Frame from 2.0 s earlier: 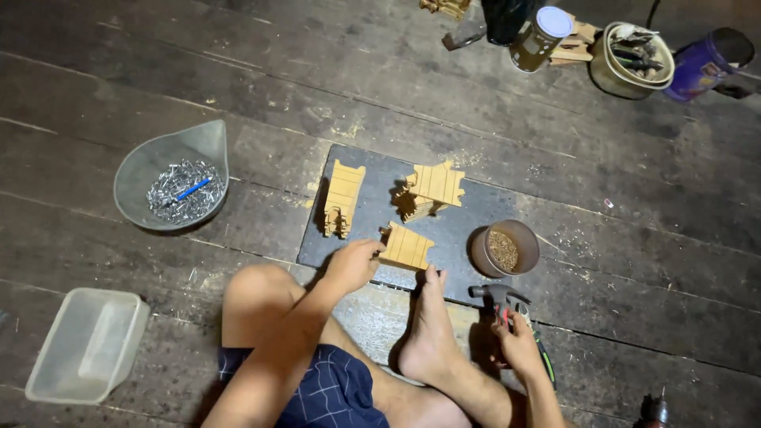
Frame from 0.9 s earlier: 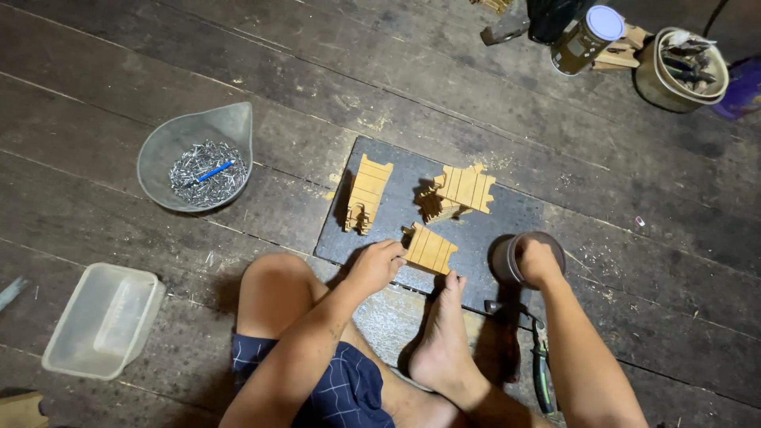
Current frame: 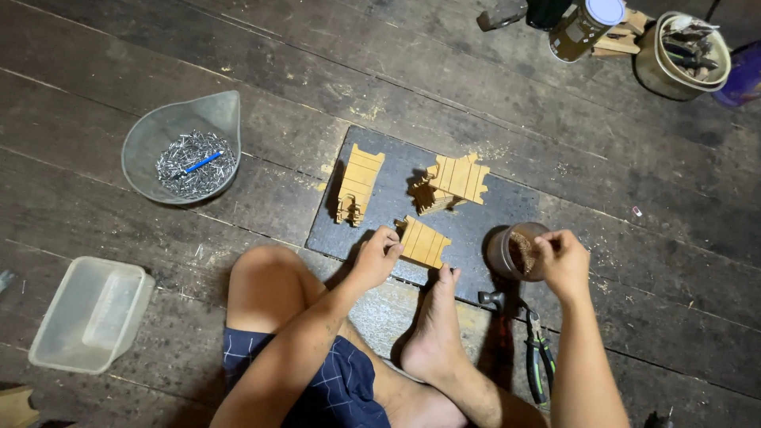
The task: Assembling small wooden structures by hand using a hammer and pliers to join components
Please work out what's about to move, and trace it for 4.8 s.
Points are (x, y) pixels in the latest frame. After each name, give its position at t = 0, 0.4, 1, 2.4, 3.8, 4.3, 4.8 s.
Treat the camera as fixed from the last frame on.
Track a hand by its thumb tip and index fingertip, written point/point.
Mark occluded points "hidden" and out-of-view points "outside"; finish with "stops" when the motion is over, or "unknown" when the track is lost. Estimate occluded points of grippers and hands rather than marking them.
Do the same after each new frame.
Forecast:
claw hammer with red and black handle: (504, 327) (504, 327) (504, 327) (504, 319) (444, 290) stops
right hand: (535, 241)/(541, 242) (539, 253)/(540, 251) (421, 256)/(423, 248) (491, 330)/(514, 321) (428, 296)/(444, 291) (427, 298)/(449, 282) (424, 300)/(438, 283)

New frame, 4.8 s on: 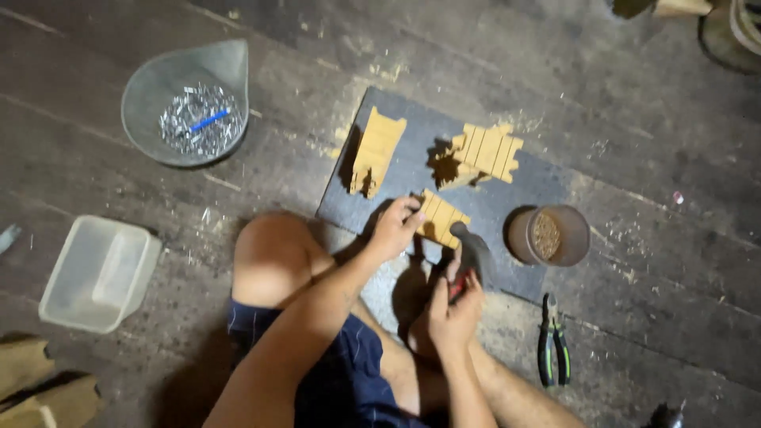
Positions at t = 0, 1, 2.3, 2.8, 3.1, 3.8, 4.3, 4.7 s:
claw hammer with red and black handle: (461, 279) (533, 320) (559, 327) stops
partly assembled wooden structure: (441, 220) (435, 242) (432, 226) (444, 228) (444, 228) (444, 228) (449, 239) (450, 235)
grooved wooden panel: (487, 151) (487, 151) (487, 151) (498, 155) (500, 159) (449, 243) (444, 229) (446, 226)
left hand: (425, 215)/(421, 204) (430, 213)/(427, 205) (462, 169)/(471, 131) (481, 174)/(521, 117) (484, 190)/(521, 130) (465, 256)/(461, 237) (437, 248)/(457, 205) (434, 247)/(453, 206)
right hand: (439, 281)/(455, 264) (524, 332)/(540, 318) (438, 253)/(443, 204) (473, 307)/(503, 275) (489, 314)/(516, 290) (451, 273)/(479, 237) (436, 253)/(460, 208) (551, 230)/(556, 222)

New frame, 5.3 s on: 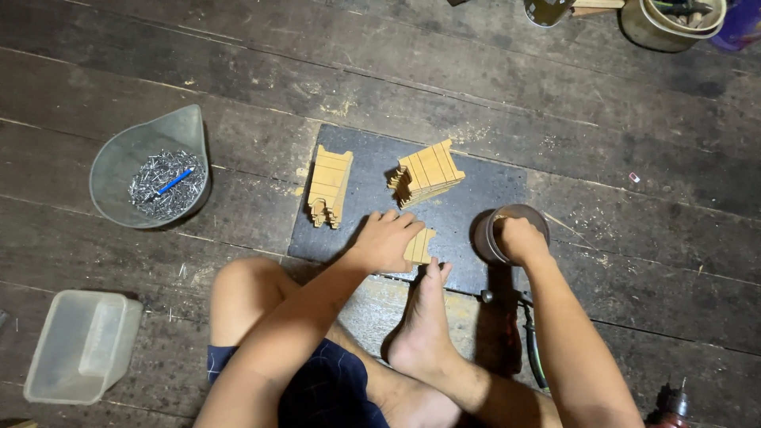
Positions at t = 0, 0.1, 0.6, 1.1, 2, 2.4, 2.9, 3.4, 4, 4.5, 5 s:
right hand: (507, 237)/(506, 237) (508, 236)/(503, 237) (504, 240)/(503, 238) (505, 238)/(502, 240) (503, 238)/(501, 228) (501, 239)/(502, 227) (506, 239)/(503, 227) (512, 232)/(512, 219) (436, 257)/(443, 247) (424, 258)/(433, 254) (417, 261)/(429, 251)

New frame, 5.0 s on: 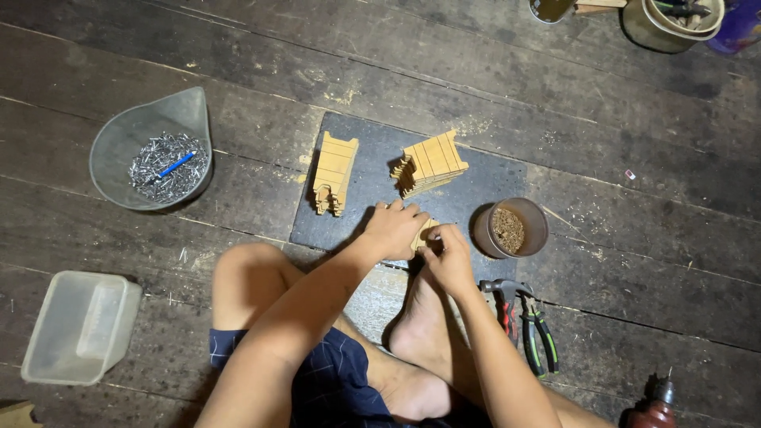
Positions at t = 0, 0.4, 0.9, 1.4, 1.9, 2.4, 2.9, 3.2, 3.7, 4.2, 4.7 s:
claw hammer with red and black handle: (508, 313) (501, 302) (511, 317) (473, 289) (453, 284) (445, 278) (445, 274) (457, 284) (463, 285) (501, 315) (478, 317)
left hand: (410, 251)/(426, 218) (412, 252)/(425, 216) (413, 252)/(426, 216) (415, 254)/(427, 215) (411, 253)/(426, 216) (413, 256)/(425, 218) (411, 255)/(427, 217) (410, 252)/(425, 216) (413, 253)/(428, 214) (422, 258)/(427, 222) (395, 259)/(418, 228)
right hand: (418, 249)/(430, 239) (477, 301)/(501, 293) (505, 323)/(511, 324) (458, 301)/(466, 278) (440, 293)/(456, 271) (435, 293)/(448, 273) (437, 295)/(447, 276) (440, 292)/(444, 289) (454, 309)/(458, 291) (484, 317)/(486, 316) (525, 241)/(528, 236)

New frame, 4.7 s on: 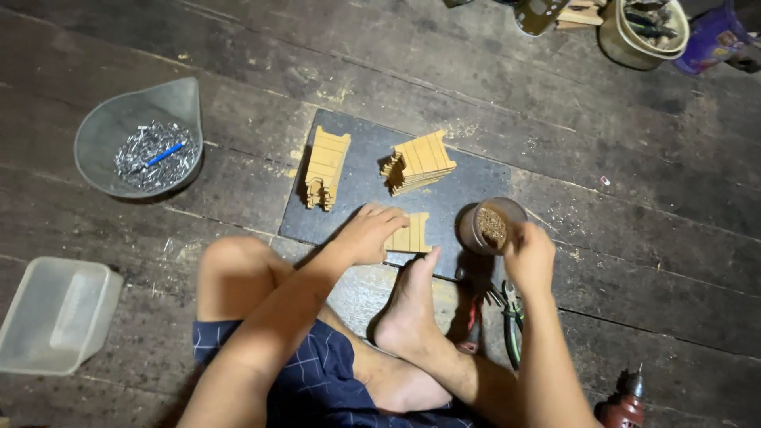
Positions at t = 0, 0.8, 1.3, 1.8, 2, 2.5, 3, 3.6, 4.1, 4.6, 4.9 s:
partly assembled wooden structure: (405, 238) (402, 235) (402, 237) (400, 238) (399, 237) (399, 236) (388, 235) (399, 236) (400, 237) (392, 233) (389, 231)
grooved wooden panel: (405, 232) (401, 229) (401, 232) (400, 233) (398, 233) (398, 231) (388, 228) (398, 232) (399, 233) (392, 226) (392, 222)
left hand: (385, 254)/(408, 224) (373, 247)/(379, 235) (378, 251)/(382, 233) (376, 252)/(377, 242) (374, 253)/(376, 242) (375, 253)/(379, 241) (375, 254)/(379, 239) (375, 255)/(379, 239) (376, 255)/(377, 241) (376, 254)/(378, 240) (376, 252)/(379, 234)
right hand: (509, 240)/(512, 235) (495, 230)/(493, 229) (491, 223)/(489, 222) (496, 225)/(493, 218) (502, 222)/(500, 217) (503, 223)/(502, 211) (396, 245)/(399, 237) (486, 233)/(491, 223) (464, 231)/(472, 218) (392, 243)/(401, 234) (389, 246)/(395, 241)

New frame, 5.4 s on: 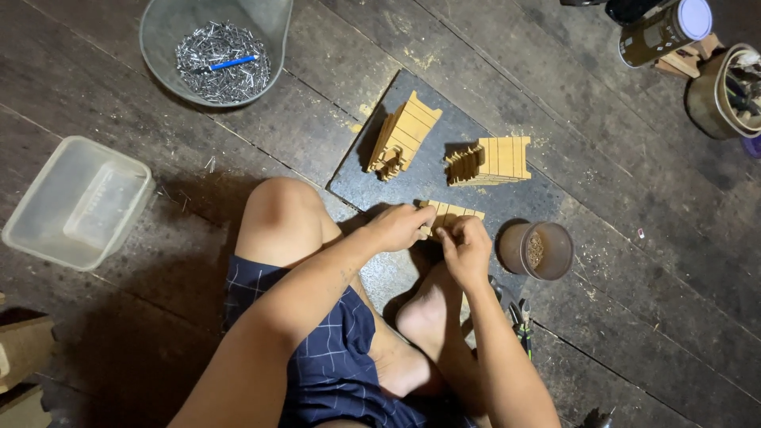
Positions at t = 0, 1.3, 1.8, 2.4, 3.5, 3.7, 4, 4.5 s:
claw hammer with red and black handle: (504, 302) hidden (500, 317) (511, 304) (460, 264) (468, 272) (461, 263) (458, 261)
right hand: (441, 231)/(457, 237) (477, 276)/(498, 281) (485, 317)/(494, 318) (490, 304)/(504, 294) (442, 286)/(457, 264) (447, 289)/(462, 271) (444, 285)/(458, 266) (446, 292)/(455, 270)

